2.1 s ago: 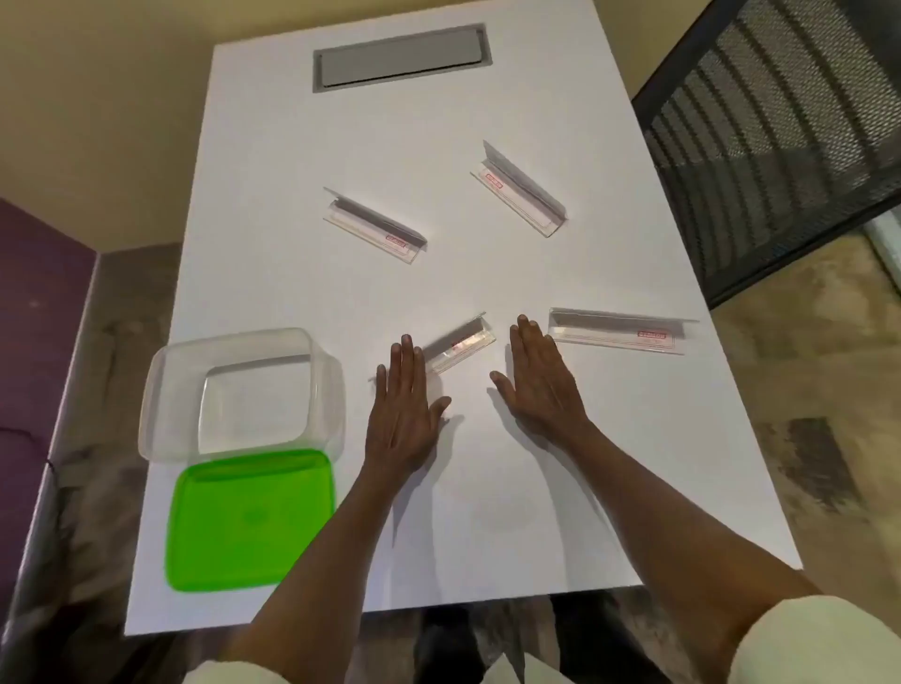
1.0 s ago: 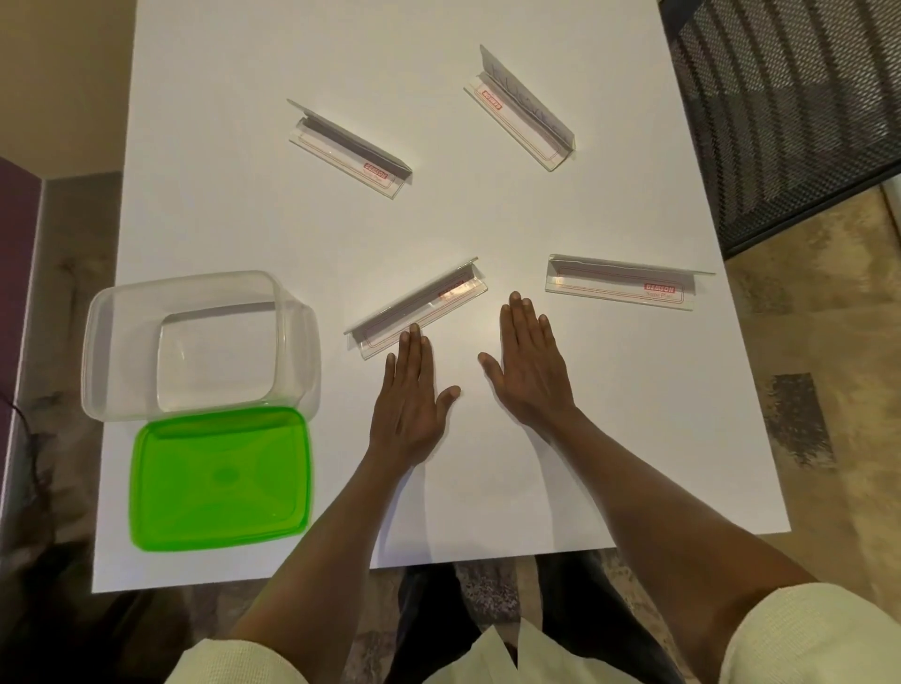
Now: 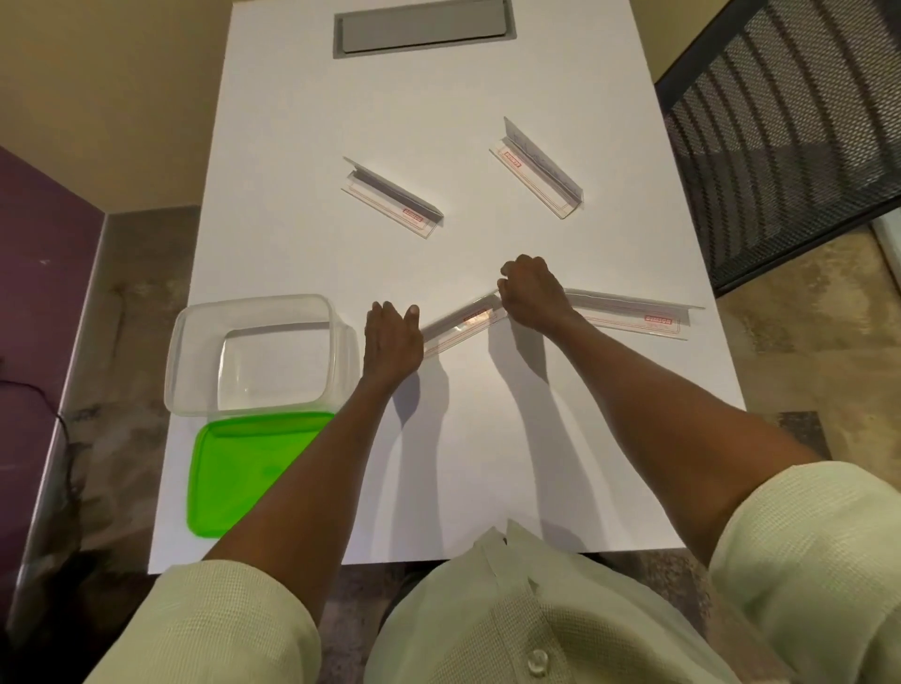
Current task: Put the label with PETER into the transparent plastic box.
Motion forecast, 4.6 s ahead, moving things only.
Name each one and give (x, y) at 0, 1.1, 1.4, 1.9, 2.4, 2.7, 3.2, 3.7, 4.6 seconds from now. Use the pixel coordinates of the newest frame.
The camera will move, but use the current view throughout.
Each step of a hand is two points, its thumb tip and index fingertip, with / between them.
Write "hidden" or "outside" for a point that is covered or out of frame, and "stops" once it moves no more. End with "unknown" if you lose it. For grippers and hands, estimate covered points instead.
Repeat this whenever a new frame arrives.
PETER name label: (459, 326) (451, 283) (446, 249) (447, 242) (450, 260) (451, 266) stops
left hand: (412, 311)/(393, 308) (386, 284)/(391, 295) (378, 265)/(384, 272) (388, 278)/(382, 247) (387, 292)/(386, 262) (391, 297)/(389, 270) (395, 284)/(374, 267) (396, 302)/(397, 256) (395, 269)/(402, 257)
right hand: (508, 276)/(512, 279) (508, 257)/(507, 252) (517, 234)/(516, 232) (519, 248)/(521, 250) (515, 265)/(517, 262) (516, 275)/(518, 274) (516, 262)/(518, 258) (516, 258)/(509, 240) (511, 268)/(502, 248)

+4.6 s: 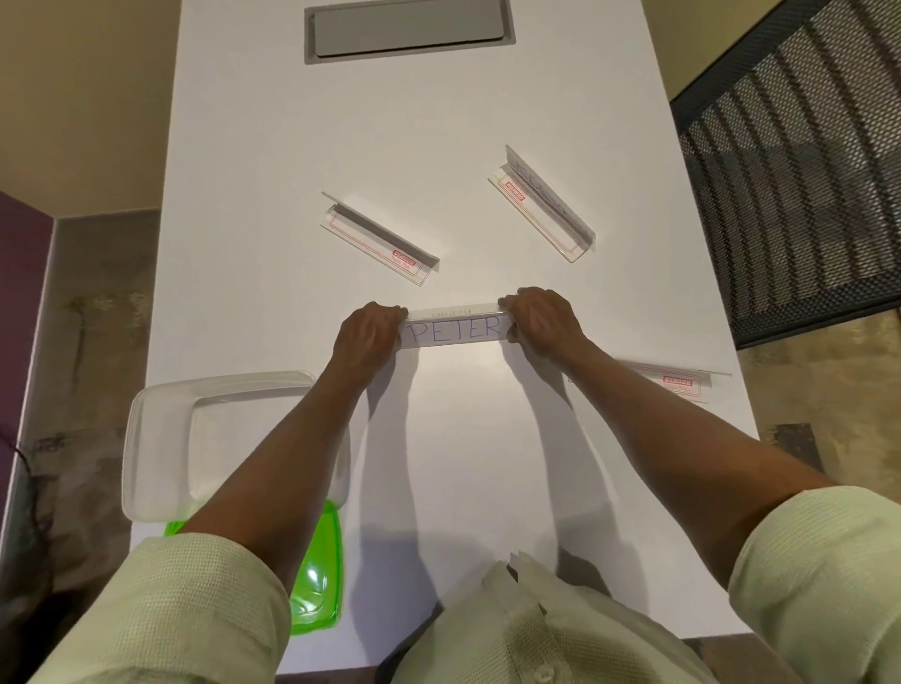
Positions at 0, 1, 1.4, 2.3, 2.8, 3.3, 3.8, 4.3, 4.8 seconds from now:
PETER name label: (455, 327) (453, 304) (443, 283) (278, 356) (197, 430) (194, 468) (217, 475) (231, 480) (234, 487)
left hand: (390, 330)/(396, 313) (364, 307)/(378, 289) (333, 290)/(366, 265) (126, 370)/(171, 323) (79, 438)/(114, 408) (109, 480)/(131, 446) (139, 477)/(165, 441) (153, 467)/(180, 450) (162, 468)/(189, 457)
right hand: (520, 328)/(509, 303) (530, 293)/(522, 283) (544, 267)/(537, 250) (387, 331)/(385, 301) (303, 409)/(312, 382) (285, 446)/(293, 426) (294, 448)/(291, 428) (298, 451)/(297, 444) (291, 446)/(291, 446)

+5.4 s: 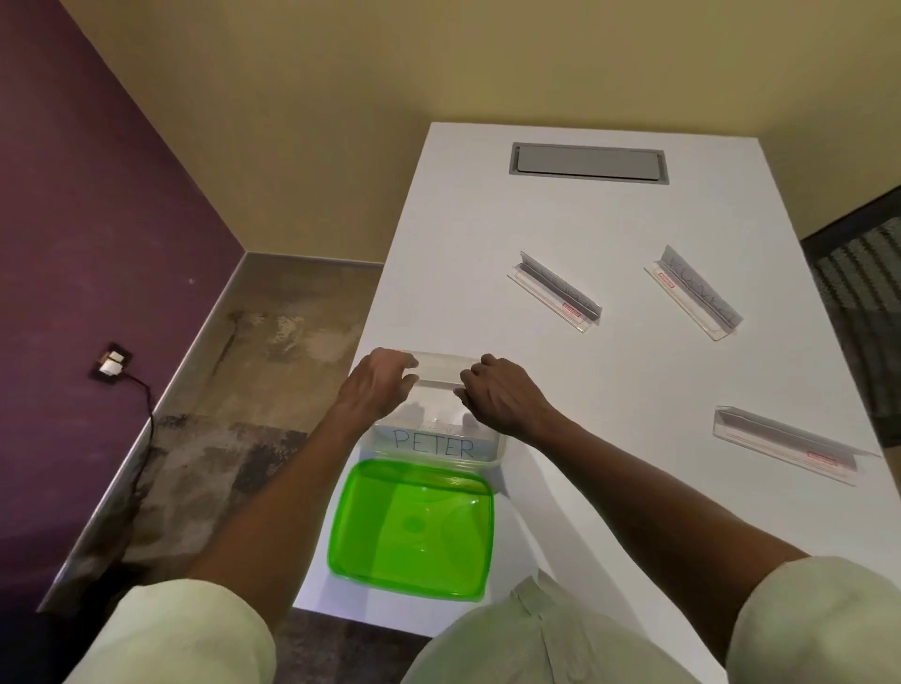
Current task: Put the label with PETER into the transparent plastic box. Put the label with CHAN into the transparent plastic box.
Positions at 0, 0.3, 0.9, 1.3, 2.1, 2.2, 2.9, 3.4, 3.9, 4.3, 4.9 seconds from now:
CHAN name label: (787, 443) (787, 443) (787, 443) (787, 443) (787, 443) (787, 443) (787, 443) (805, 440) (805, 439) (795, 395) (771, 366)
left hand: (413, 374)/(412, 359) (443, 338)/(433, 311) (563, 323)/(555, 295) (645, 332)/(638, 312) (747, 368)/(733, 347) (738, 370)/(724, 361) (756, 386)/(750, 396) (761, 395)/(764, 402) (753, 394)/(758, 399) (737, 365)/(729, 376) (695, 368)/(713, 365)
right hand: (459, 387)/(479, 391) (507, 349)/(514, 337) (673, 344)/(675, 340) (781, 359)/(783, 363) (899, 406)/(900, 424) (900, 410)/outside (894, 437)/(884, 440) (893, 439)/(879, 439) (892, 443)/(879, 444) (890, 402)/(877, 400) (851, 402)/(856, 410)

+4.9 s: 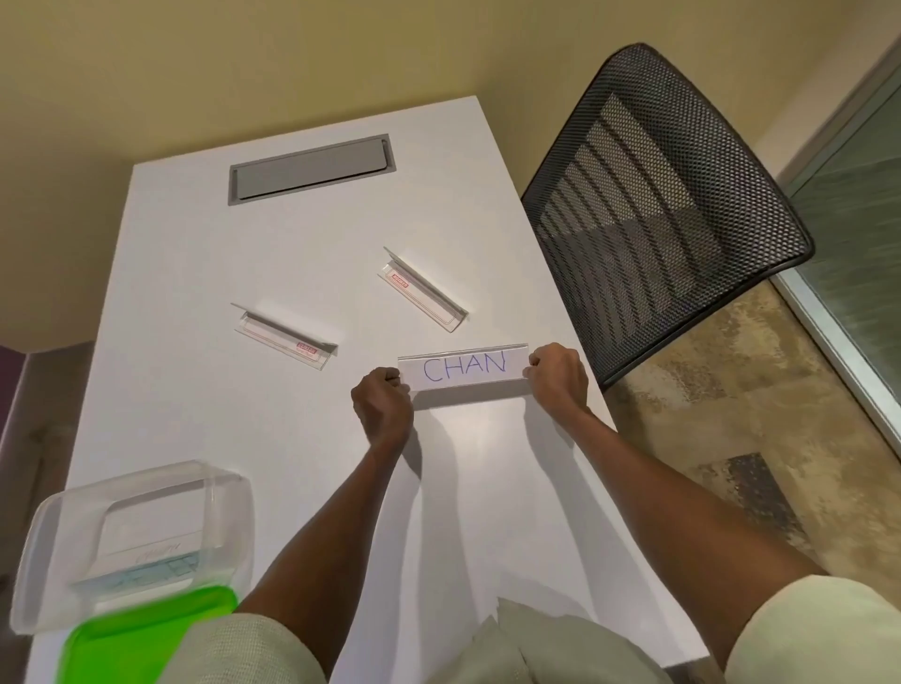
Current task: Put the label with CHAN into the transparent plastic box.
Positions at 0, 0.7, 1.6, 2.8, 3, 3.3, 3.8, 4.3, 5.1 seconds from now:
CHAN name label: (463, 367) (459, 389) (460, 392) (460, 392) (459, 392) (460, 393) (448, 377) (387, 368) (172, 415)
left hand: (393, 395)/(406, 388) (400, 412)/(400, 405) (391, 406)/(386, 396) (409, 390)/(415, 386) (409, 394)/(415, 388) (410, 391)/(416, 392) (391, 378)/(398, 364) (310, 376)/(326, 358) (54, 434)/(103, 402)
right hand: (541, 375)/(542, 384) (525, 392)/(526, 399) (535, 391)/(535, 368) (525, 385)/(513, 376) (529, 387)/(520, 385) (522, 382)/(510, 376) (506, 365)/(505, 360) (467, 360)/(465, 347) (281, 391)/(281, 381)

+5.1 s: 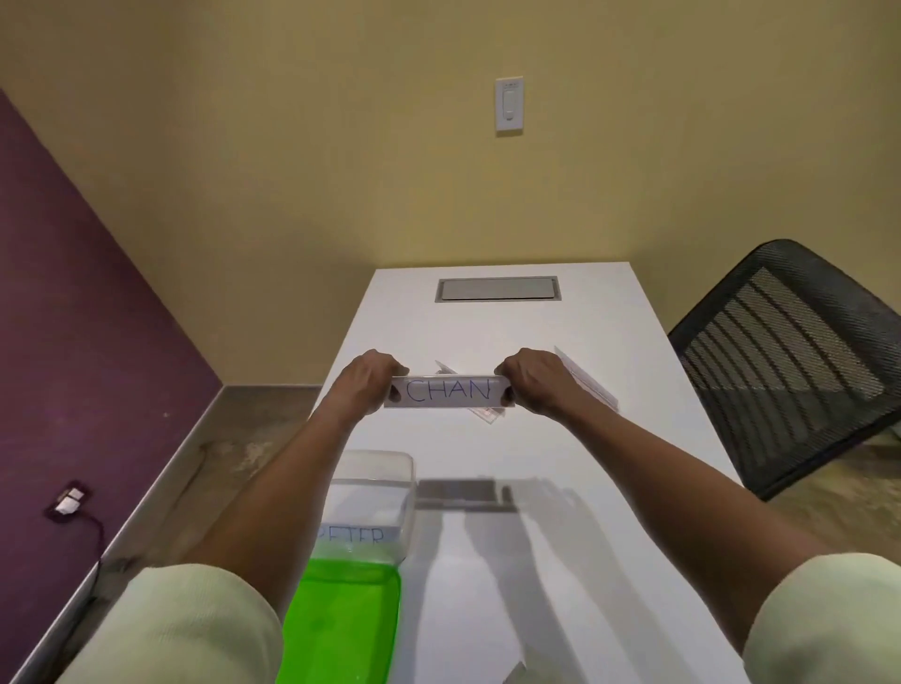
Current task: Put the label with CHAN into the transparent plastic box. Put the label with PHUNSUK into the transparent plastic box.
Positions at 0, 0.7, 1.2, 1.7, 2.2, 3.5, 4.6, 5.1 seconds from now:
CHAN name label: (449, 391) (362, 433) (345, 470) (347, 485) (347, 492) (344, 500) (382, 499) (382, 499)
left hand: (380, 385)/(402, 377) (294, 421)/(317, 416) (292, 479)/(304, 457) (295, 485)/(310, 467) (297, 473)/(306, 480) (303, 479)/(304, 479) (434, 400)/(418, 415) (474, 397)/(464, 403)
right hand: (515, 395)/(516, 389) (418, 437)/(428, 425) (396, 470)/(402, 461) (392, 474)/(392, 469) (376, 471)/(381, 484) (371, 472)/(377, 479) (529, 429)/(537, 441) (569, 419)/(583, 434)

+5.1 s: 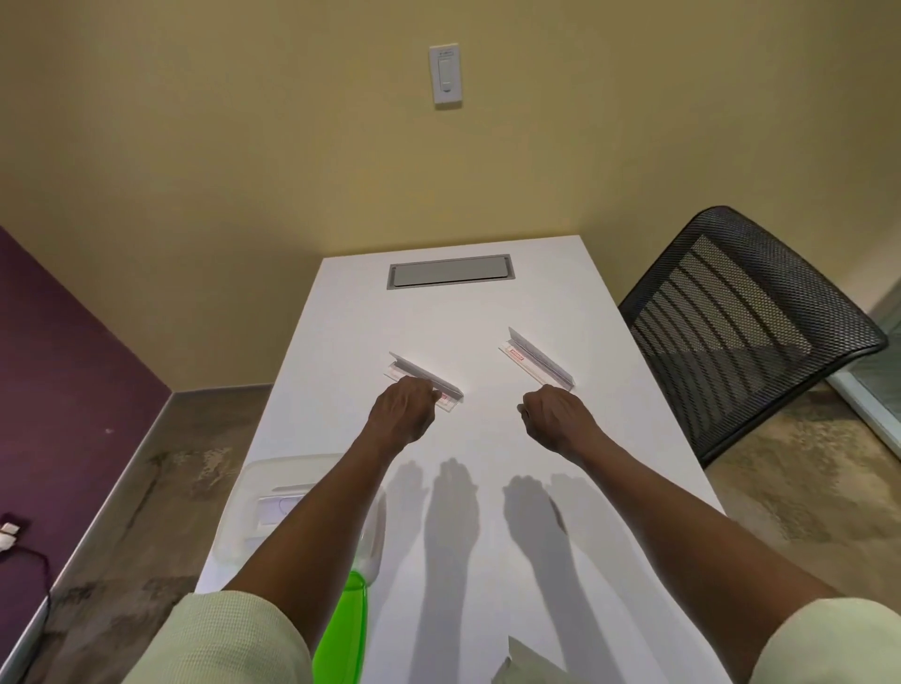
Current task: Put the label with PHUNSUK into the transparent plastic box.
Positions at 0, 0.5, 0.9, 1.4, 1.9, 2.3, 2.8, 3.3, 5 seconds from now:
PHUNSUK name label: (428, 381) (428, 381) (428, 381) (428, 381) (431, 386) (429, 388) (426, 385) (442, 357) (454, 395)
left hand: (432, 389)/(422, 396) (421, 378)/(408, 392) (408, 368)/(396, 380) (394, 345)/(388, 357) (393, 344)/(392, 354) (396, 347)/(392, 353) (387, 349)/(385, 355) (396, 351)/(394, 349) (402, 386)/(408, 382)
right hand: (529, 403)/(543, 418) (520, 394)/(530, 403) (511, 402)/(513, 402) (491, 387)/(491, 386) (467, 382)/(469, 388) (460, 383)/(461, 390) (462, 381)/(461, 388) (485, 360)/(490, 366) (499, 387)/(502, 375)

